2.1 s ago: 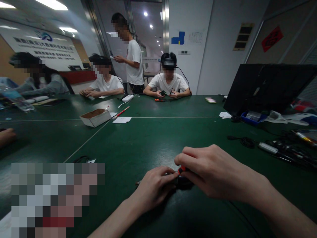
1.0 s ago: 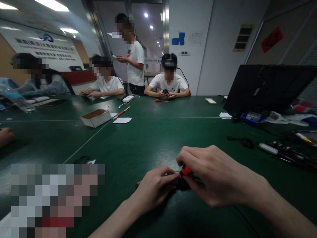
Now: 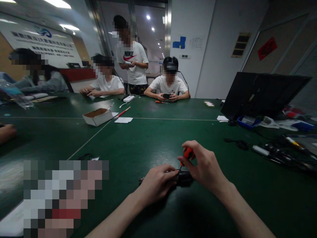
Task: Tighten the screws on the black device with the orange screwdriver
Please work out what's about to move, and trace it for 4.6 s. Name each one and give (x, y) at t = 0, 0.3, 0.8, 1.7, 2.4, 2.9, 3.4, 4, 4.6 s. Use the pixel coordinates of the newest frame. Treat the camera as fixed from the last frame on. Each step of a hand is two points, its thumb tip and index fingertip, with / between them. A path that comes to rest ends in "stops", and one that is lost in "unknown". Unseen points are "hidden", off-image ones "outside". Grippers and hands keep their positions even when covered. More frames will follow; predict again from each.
orange and black screwdriver: (186, 155) (187, 160) (184, 158) (192, 166) (192, 164) (192, 165) (193, 164) (192, 166) (190, 164)
right hand: (181, 156)/(183, 147) (184, 163)/(181, 146) (181, 163)/(181, 148) (188, 171)/(195, 156) (187, 172)/(198, 155) (187, 171)/(197, 155) (188, 170)/(197, 154) (186, 171)/(196, 153) (186, 172)/(194, 155)

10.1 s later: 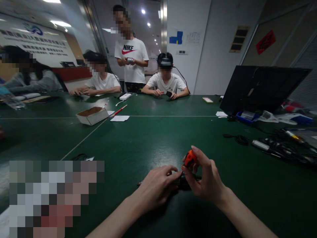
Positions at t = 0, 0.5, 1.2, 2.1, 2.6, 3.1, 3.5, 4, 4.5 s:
left hand: (174, 187)/(185, 176) (173, 187)/(184, 173) (173, 187)/(184, 171) (171, 186)/(184, 171) (173, 187)/(182, 178) (174, 187)/(180, 181) (174, 188)/(182, 179) (175, 188)/(182, 177) (174, 188)/(176, 177)
right hand: (187, 169)/(192, 149) (187, 168)/(191, 148) (186, 168)/(191, 148) (187, 168)/(191, 149) (185, 171)/(186, 156) (176, 163)/(187, 162) (186, 167)/(183, 163) (187, 169)/(184, 166) (188, 169)/(186, 166)

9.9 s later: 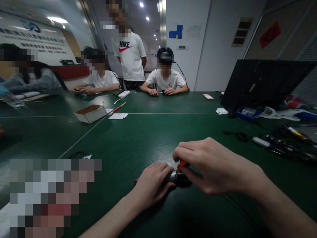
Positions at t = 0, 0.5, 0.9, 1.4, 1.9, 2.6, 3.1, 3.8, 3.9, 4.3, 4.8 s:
right hand: (184, 169)/(183, 168) (183, 172)/(186, 170) (184, 167)/(183, 167) (180, 165)/(182, 164) (179, 164)/(181, 163) stops

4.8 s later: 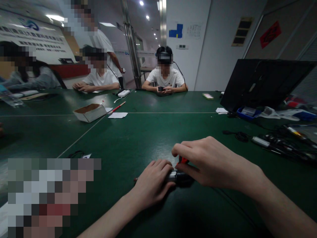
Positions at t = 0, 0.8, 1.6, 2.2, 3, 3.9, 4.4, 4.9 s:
orange and black screwdriver: (182, 161) (182, 161) (180, 160) (181, 160) (179, 151) (176, 142) stops
right hand: (179, 164)/(179, 162) (180, 164)/(179, 161) (182, 167)/(178, 163) (182, 165)/(179, 161) (171, 158)/(175, 147) (174, 140)/(170, 126) (173, 138)/(171, 125) (174, 141)/(172, 126)

